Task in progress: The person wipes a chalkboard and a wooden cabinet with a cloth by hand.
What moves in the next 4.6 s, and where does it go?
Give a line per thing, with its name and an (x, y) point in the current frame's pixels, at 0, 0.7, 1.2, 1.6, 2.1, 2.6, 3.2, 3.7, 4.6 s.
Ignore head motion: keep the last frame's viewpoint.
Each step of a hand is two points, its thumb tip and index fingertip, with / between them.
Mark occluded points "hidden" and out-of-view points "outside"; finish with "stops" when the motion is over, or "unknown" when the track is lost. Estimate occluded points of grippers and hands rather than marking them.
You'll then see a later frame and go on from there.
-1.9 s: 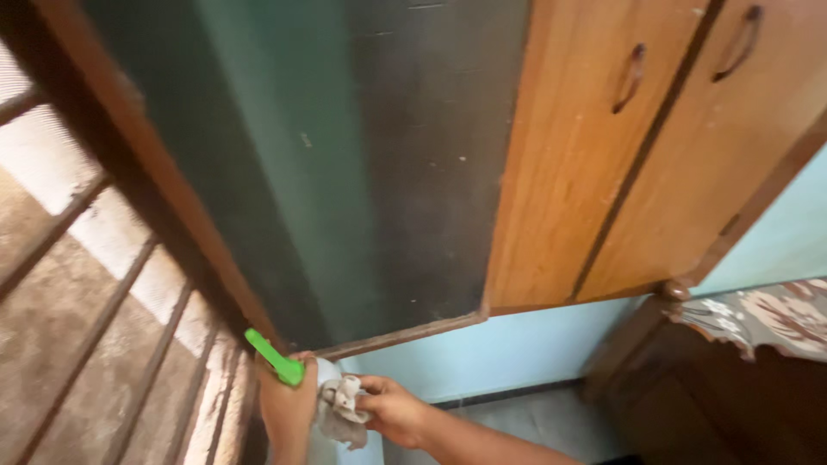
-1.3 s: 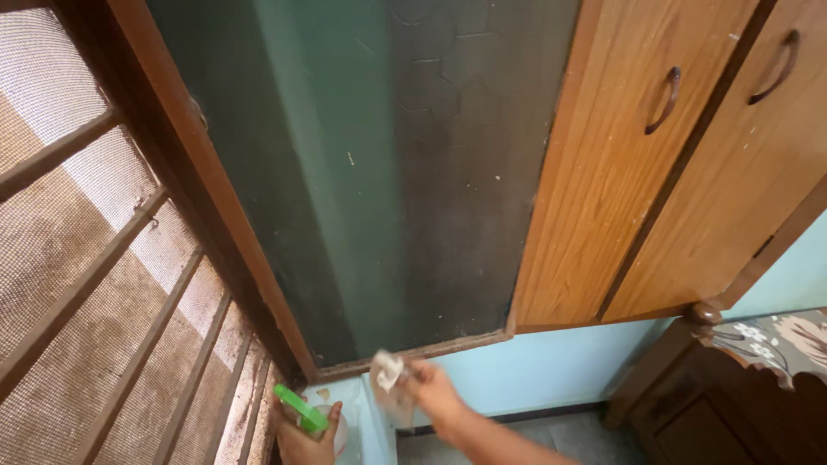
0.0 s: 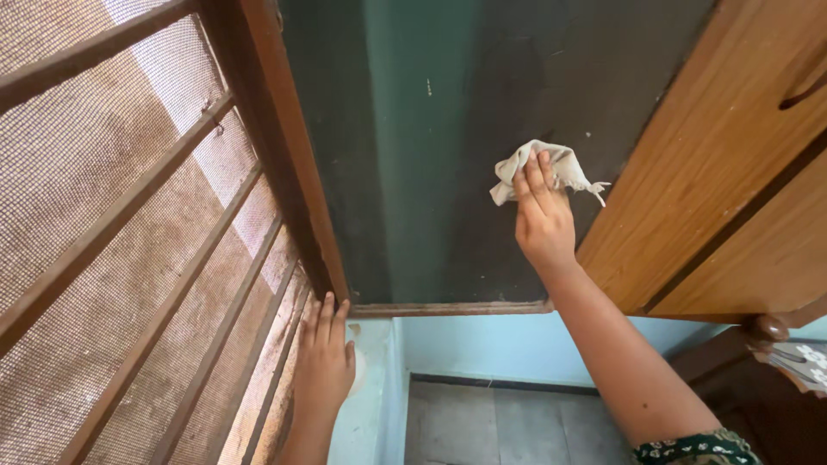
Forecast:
white cloth rag: (540, 172) outside outside outside outside outside outside outside outside
left hand: (352, 342)/(344, 303) outside outside outside outside outside outside outside outside
right hand: (528, 197)/(520, 169) (575, 28)/outside outside outside outside outside outside outside outside

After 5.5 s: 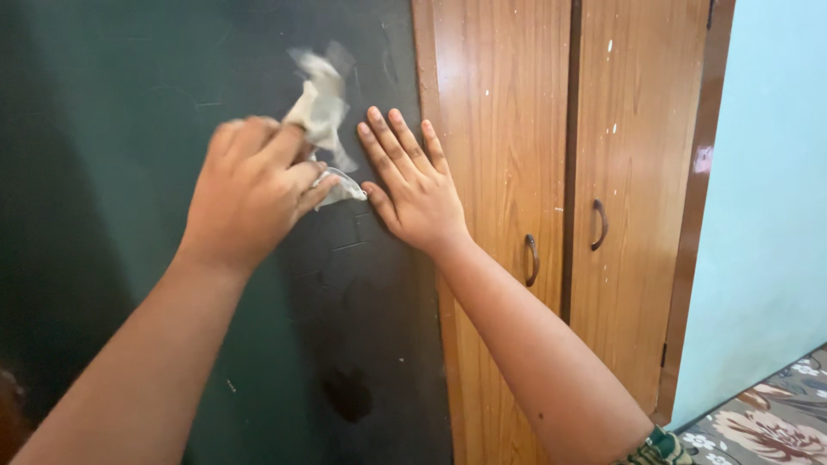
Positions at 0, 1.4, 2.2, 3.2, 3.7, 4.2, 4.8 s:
white cloth rag: (318, 129) (339, 163) (357, 240) (313, 156) (311, 145) (248, 165) (244, 291)
left hand: (330, 181)/(305, 170) (352, 168)/(345, 100) (366, 194)/(342, 120) (360, 171)/(339, 88) (308, 129)/(277, 64) (236, 157)/(180, 87) (234, 262)/(220, 217)

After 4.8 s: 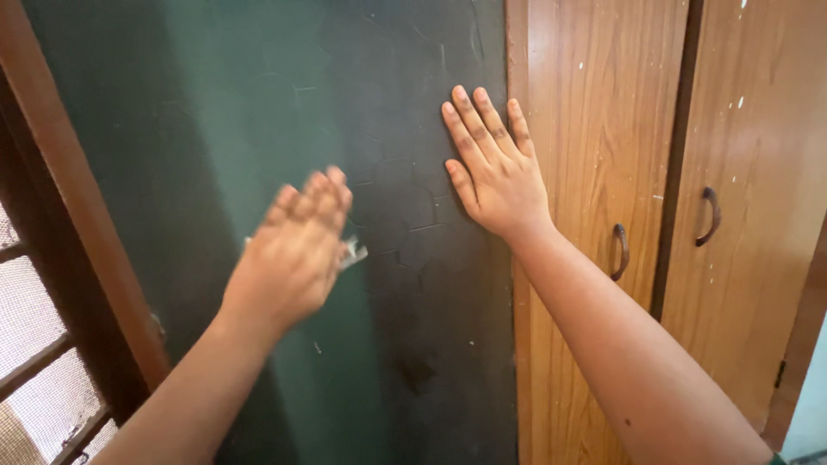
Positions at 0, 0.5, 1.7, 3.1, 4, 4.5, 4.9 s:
white cloth rag: (323, 253) (316, 271) (436, 163) (290, 177) (321, 191) (313, 203) (297, 211)
left hand: (317, 226)/(308, 186) (321, 265)/(302, 217) (277, 213)/(217, 136) (222, 227)/(198, 165) (215, 227)/(184, 163) (215, 225)/(156, 158) (224, 223)/(159, 159)

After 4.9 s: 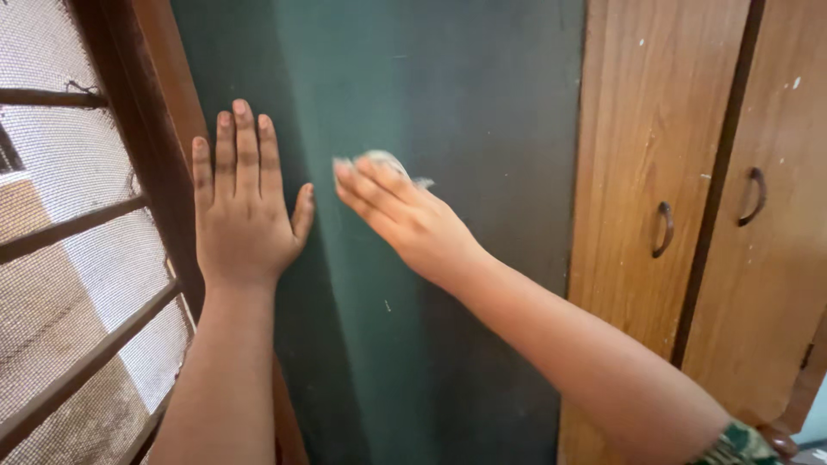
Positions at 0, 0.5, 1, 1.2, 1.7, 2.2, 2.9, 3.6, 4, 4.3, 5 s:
white cloth rag: (380, 172) (399, 157) (444, 167) (512, 126) (558, 115) (419, 164) (364, 138) (368, 168) (553, 152) (416, 189) (464, 170)
left hand: (308, 180)/(259, 117) (311, 184)/(269, 119) (309, 180)/(268, 117) (308, 180)/(267, 117) (311, 175)/(270, 119) (313, 176)/(271, 119) (306, 176)/(276, 112) (302, 176)/(274, 112) (304, 169)/(272, 110) (304, 179)/(276, 116) (309, 179)/(278, 117)
right hand: (381, 211)/(345, 175) (402, 192)/(366, 161) (455, 198)/(415, 177) (523, 161)/(492, 131) (568, 160)/(543, 126) (424, 202)/(405, 158) (361, 180)/(329, 136) (360, 209)/(337, 166) (550, 177)/(548, 133) (411, 228)/(390, 183) (476, 192)/(477, 164)

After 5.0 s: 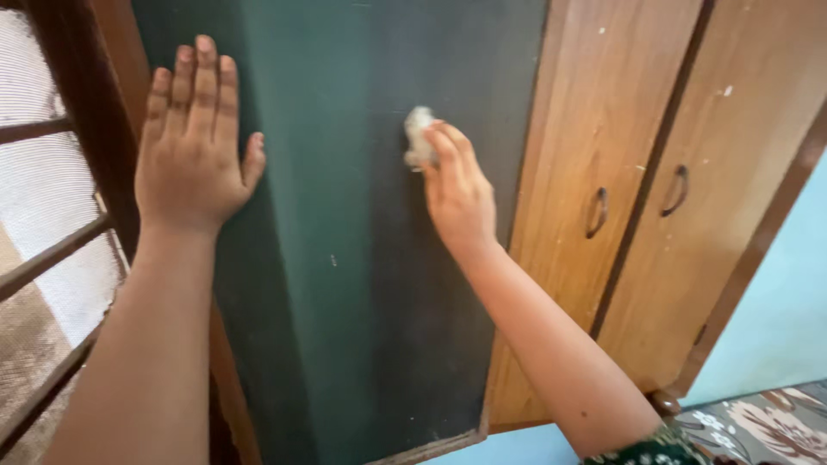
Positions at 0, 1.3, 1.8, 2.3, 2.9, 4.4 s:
white cloth rag: (420, 138) (448, 130) (445, 158) (384, 89) (419, 144) (347, 107)
left hand: (256, 133)/(222, 60) (436, 146)/(446, 109) (432, 187)/(450, 155) (384, 108)/(389, 77) (406, 158)/(419, 125) (341, 129)/(349, 99)
right hand: (430, 161)/(433, 133) (468, 155)/(460, 114) stops

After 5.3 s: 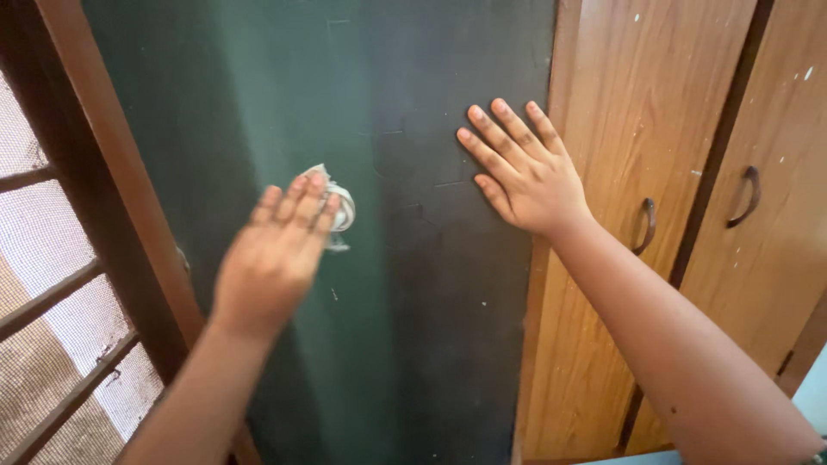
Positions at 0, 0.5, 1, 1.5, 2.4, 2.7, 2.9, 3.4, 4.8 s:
white cloth rag: (326, 207) (216, 172) (181, 148) (211, 126) (303, 125) (337, 181) (345, 129) (374, 119) (471, 154)
left hand: (298, 213)/(313, 188) (194, 190)/(209, 156) (165, 165)/(178, 141) (197, 142)/(204, 124) (289, 149)/(298, 123) (331, 194)/(338, 165) (339, 146)/(339, 120) (364, 138)/(368, 102) (285, 210)/(251, 139)
right hand: (478, 171)/(462, 129) (479, 170)/(463, 127) (477, 172)/(461, 129) (477, 172)/(462, 128) (478, 175)/(463, 129) (479, 176)/(465, 130) (479, 177)/(465, 131) (478, 172)/(465, 126) (475, 191)/(472, 159)

